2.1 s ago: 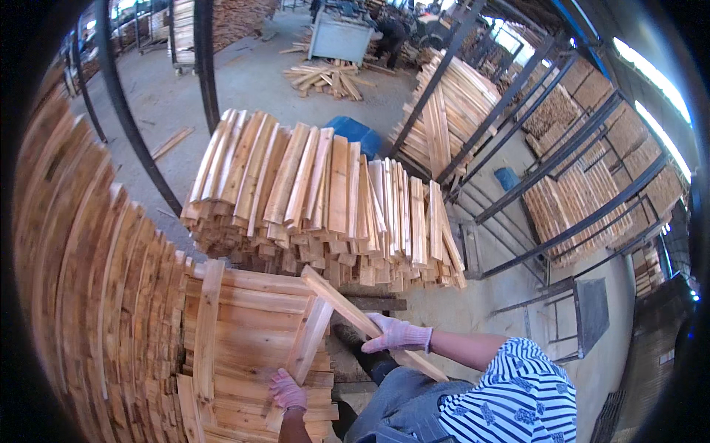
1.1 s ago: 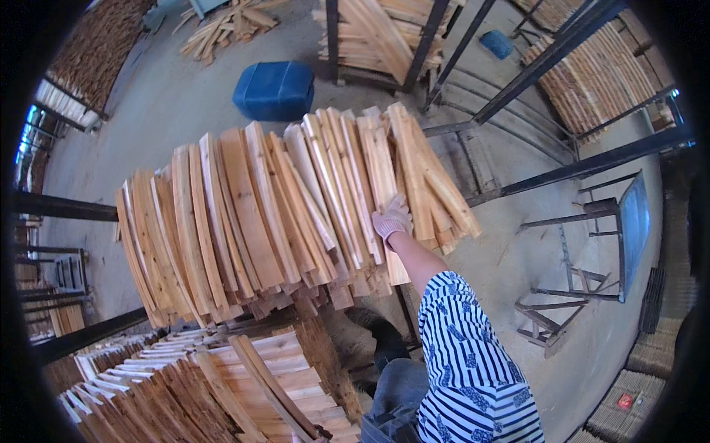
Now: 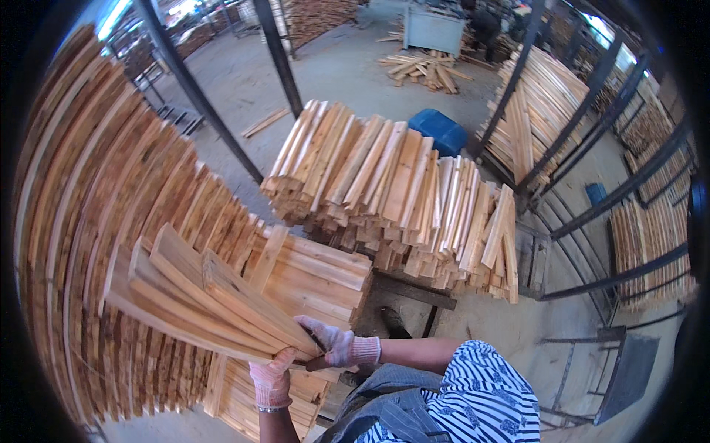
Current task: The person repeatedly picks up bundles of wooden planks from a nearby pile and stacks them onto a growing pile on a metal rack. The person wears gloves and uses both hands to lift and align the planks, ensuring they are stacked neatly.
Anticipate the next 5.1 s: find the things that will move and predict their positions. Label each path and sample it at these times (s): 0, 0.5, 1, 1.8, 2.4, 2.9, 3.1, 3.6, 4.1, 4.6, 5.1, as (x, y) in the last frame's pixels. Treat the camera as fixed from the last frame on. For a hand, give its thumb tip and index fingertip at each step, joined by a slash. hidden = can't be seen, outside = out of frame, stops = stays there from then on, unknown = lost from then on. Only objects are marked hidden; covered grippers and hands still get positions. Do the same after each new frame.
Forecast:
narrow wooden planks: (253, 305) (269, 347) (391, 321) (378, 323) (418, 268) (321, 312) (323, 310) (325, 312) (359, 304) (347, 318) (338, 322)
small bunch of wooden planks: (200, 310) (243, 361) (240, 394) outside (313, 427) (267, 436) (286, 427) (291, 420) (294, 424) (291, 419) (304, 405)
left hand: (290, 347)/(273, 332) (298, 370)/(285, 358) (269, 414)/(264, 404) outside (312, 426)/(314, 422) (303, 436)/(292, 442) (299, 425)/(283, 420) (299, 413)/(297, 410) (302, 421)/(296, 416) (304, 425)/(290, 417) (305, 425)/(289, 416)
right hand: (308, 369)/(293, 317) (292, 372)/(281, 348) (375, 323)/(379, 324) (358, 317)/(362, 321) (389, 284)/(391, 279) (342, 320)/(319, 301) (342, 317)/(321, 301) (341, 321)/(325, 305) (355, 308)/(336, 305) (332, 323)/(332, 321) (334, 348)/(321, 338)

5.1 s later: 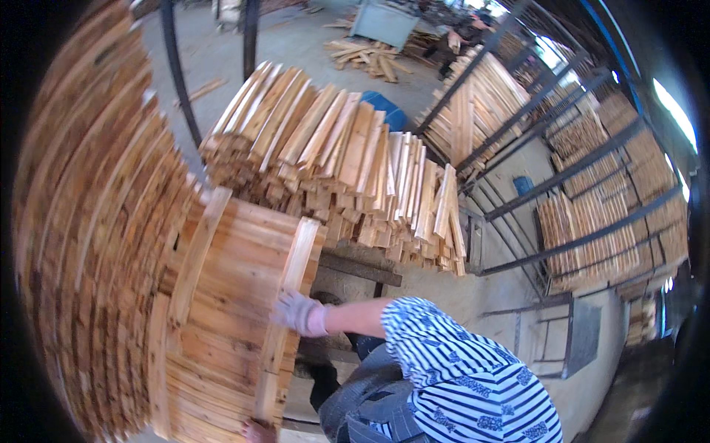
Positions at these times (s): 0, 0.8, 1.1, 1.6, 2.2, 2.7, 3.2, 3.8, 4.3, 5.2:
narrow wooden planks: (288, 297) (289, 272) stops
small bunch of wooden planks: (266, 404) (263, 362) stops
large bundle of wooden planks: (324, 131) (324, 131) (324, 131) (324, 131) (323, 128) (330, 127) (343, 130) (345, 173) (348, 171) (349, 185)
left hand: (270, 428)/(249, 421) (247, 388)/(231, 377) (310, 319)/(299, 308) (263, 176)/(264, 192) (289, 168)/(280, 180) (319, 177)/(310, 185) (354, 170)/(331, 188) (346, 238)/(346, 249) (307, 177)/(312, 190) unknown
right hand: (293, 327)/(276, 316) (395, 355)/(392, 347) (379, 302)/(384, 299) (334, 146)/(345, 151) (317, 146)/(339, 142) (332, 144)/(353, 144) (347, 148)/(364, 144) (370, 212)/(384, 190) (349, 182)/(367, 175) (366, 221)/(371, 220)

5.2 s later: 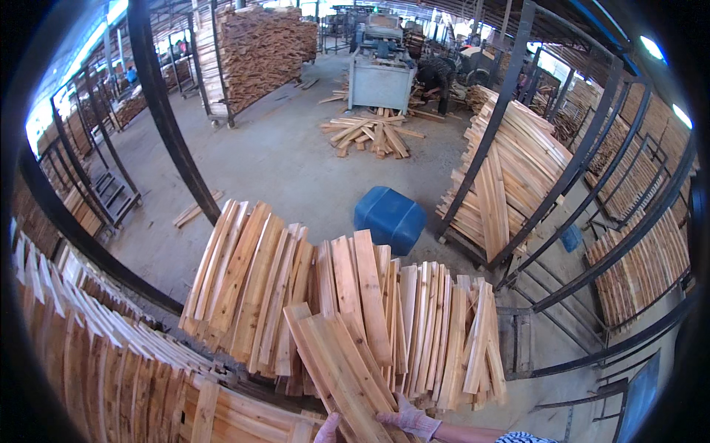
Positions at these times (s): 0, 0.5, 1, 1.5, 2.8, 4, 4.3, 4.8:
large bundle of wooden planks: (349, 382) outside outside outside outside stops
right hand: (375, 417)/(388, 395) outside outside outside/(249, 442) outside outside outside outside

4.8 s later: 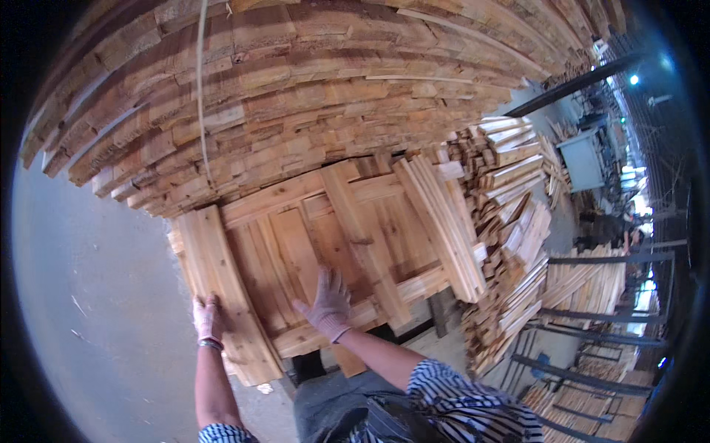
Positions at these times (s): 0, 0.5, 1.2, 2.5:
large bundle of wooden planks: (442, 227) (442, 227) (442, 227) (447, 209)
reddish wooden plank: (312, 286) (360, 234) (254, 287) (254, 287)
tan wooden plank: (364, 244) (370, 246) (236, 290) (236, 290)
left hand: (211, 295)/(200, 291) (210, 292)/(199, 289) (214, 297)/(199, 297) (255, 307)/(213, 300)
right hand: (294, 307)/(315, 269) (365, 272)/(375, 234) (262, 295)/(273, 268) (437, 243)/(464, 211)

